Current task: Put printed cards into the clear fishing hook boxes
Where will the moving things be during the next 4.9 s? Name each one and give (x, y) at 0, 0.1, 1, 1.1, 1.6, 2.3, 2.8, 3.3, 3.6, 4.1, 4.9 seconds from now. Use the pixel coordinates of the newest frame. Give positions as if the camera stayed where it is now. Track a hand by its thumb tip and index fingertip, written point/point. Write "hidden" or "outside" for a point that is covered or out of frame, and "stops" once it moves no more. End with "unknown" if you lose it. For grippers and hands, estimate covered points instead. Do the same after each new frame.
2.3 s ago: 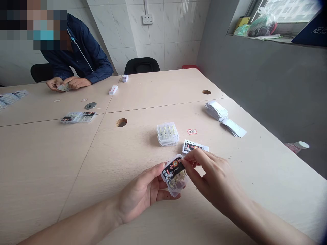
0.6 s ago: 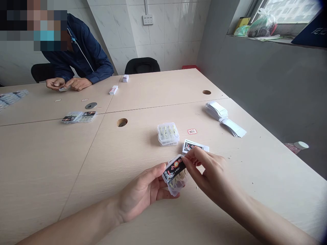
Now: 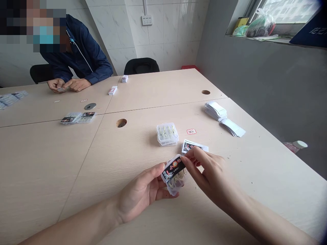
clear fishing hook box: (175, 176) (174, 176) (173, 173) (173, 173) (174, 174) (175, 176) (175, 177) (175, 178) (175, 179) (170, 170) (170, 164)
black printed label: (173, 169) (172, 168) (171, 167) (171, 167) (171, 168) (173, 168) (173, 169) (174, 171) (174, 171) (167, 161) (168, 153)
left hand: (164, 165)/(180, 165) (163, 164)/(180, 165) (162, 163)/(178, 162) (162, 163)/(177, 162) (162, 164)/(178, 163) (163, 164)/(180, 166) (164, 165)/(181, 167) (166, 166)/(181, 168) (166, 165)/(182, 167) (157, 156)/(174, 158) (169, 175)/(174, 162)
right hand: (186, 159)/(189, 166) (186, 158)/(189, 167) (186, 161)/(188, 167) (186, 162)/(188, 167) (187, 160)/(189, 166) (187, 160)/(189, 166) (186, 160)/(189, 166) (186, 160)/(191, 167) (186, 160)/(191, 167) (187, 157)/(190, 162) (190, 158)/(191, 174)

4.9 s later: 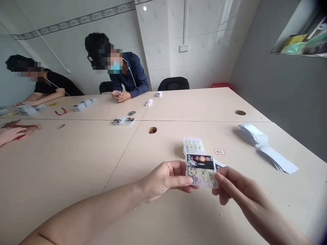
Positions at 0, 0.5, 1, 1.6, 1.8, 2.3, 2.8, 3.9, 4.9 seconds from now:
clear fishing hook box: (201, 171) (137, 130) (126, 120) (133, 120) stops
black printed label: (200, 162) (138, 126) (128, 118) (134, 118) stops
clear fishing hook box: (194, 146) (194, 146) (194, 146) (194, 146) (194, 146) (194, 145) (193, 188) (194, 192) (194, 192)
stack of clear hook boxes: (194, 154) (194, 154) (194, 154) (194, 154) (194, 154) (194, 154) (194, 154) (193, 141) (192, 139)
black printed label: (220, 168) (220, 168) (220, 168) (220, 168) (220, 168) (220, 168) (220, 168) (220, 168) (207, 171)
white label backing paper: hidden hidden hidden hidden hidden hidden (226, 169) (224, 170) (207, 170)
left hand: (196, 183)/(200, 174) (132, 130)/(135, 129) (122, 120)/(121, 119) (137, 127)/(136, 123) (164, 138)/(165, 130) (195, 153)/(197, 131) (188, 196)/(197, 163) (192, 153)/(193, 127) (199, 184)/(198, 187)
right hand: (218, 174)/(217, 192) (210, 190)/(206, 198) (205, 190)/(207, 201) (213, 193)/(211, 202) (217, 192)/(216, 203) (216, 195)/(226, 210) (236, 178)/(242, 177) (225, 179)/(223, 170) (221, 181)/(211, 174)

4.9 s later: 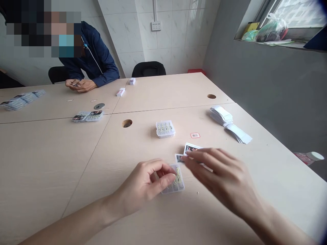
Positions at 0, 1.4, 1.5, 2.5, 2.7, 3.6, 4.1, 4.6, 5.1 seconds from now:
black printed label: (183, 159) (174, 165) (172, 166) (172, 164) (173, 162) (182, 152) (186, 147) (189, 142) (191, 156)
white label backing paper: (182, 159) (173, 166) (171, 166) (170, 167) (169, 166) (167, 157) (167, 153) (168, 149) (167, 154)
left hand: (175, 174)/(175, 177) (167, 173)/(162, 181) (167, 174)/(163, 181) (165, 175)/(163, 182) (164, 171)/(161, 180) (157, 161)/(155, 171) (156, 157)/(155, 166) (155, 155)/(154, 164) (158, 155)/(161, 163)
right hand: (196, 166)/(186, 162) (176, 174)/(172, 175) (175, 175)/(171, 176) (179, 171)/(179, 178) (180, 166)/(180, 175) (195, 148)/(191, 159) (201, 144)/(195, 152) (206, 143)/(200, 147) (203, 164)/(201, 161)

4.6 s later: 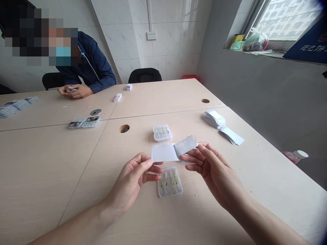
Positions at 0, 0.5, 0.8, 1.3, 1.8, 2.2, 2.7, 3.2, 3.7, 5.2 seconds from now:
black printed label: (185, 146) (187, 159) (155, 194) (149, 206) (146, 196) (147, 198) (154, 219) (192, 156) (186, 157) (180, 160)
white label backing paper: (165, 153) (164, 157) (174, 167) (174, 174) (209, 140) (231, 135) stops
left hand: (153, 159)/(152, 168) (156, 159)/(159, 167) (167, 173)/(165, 184) (167, 173)/(164, 183) (160, 167)/(165, 167) (163, 172)/(168, 168) (174, 183)/(177, 174) (165, 178)/(163, 162) (169, 192)/(163, 158) (167, 191)/(165, 164)
right hand: (201, 146)/(196, 150) (199, 166)/(196, 163) (177, 204)/(156, 205) (187, 172)/(179, 161) (219, 137)/(215, 139) (234, 128)/(236, 125) (165, 198)/(158, 199) (195, 159)/(202, 152) (186, 160)/(193, 157) (183, 161)/(185, 162)

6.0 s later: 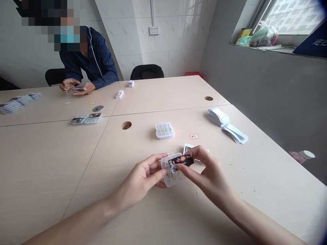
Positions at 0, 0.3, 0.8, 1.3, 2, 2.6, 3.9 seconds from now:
right hand: (180, 163)/(187, 162) (178, 164)/(185, 162) (178, 166)/(184, 164) (178, 165)/(185, 165) (178, 165)/(184, 166) (178, 165)/(184, 165) (176, 165)/(181, 165)

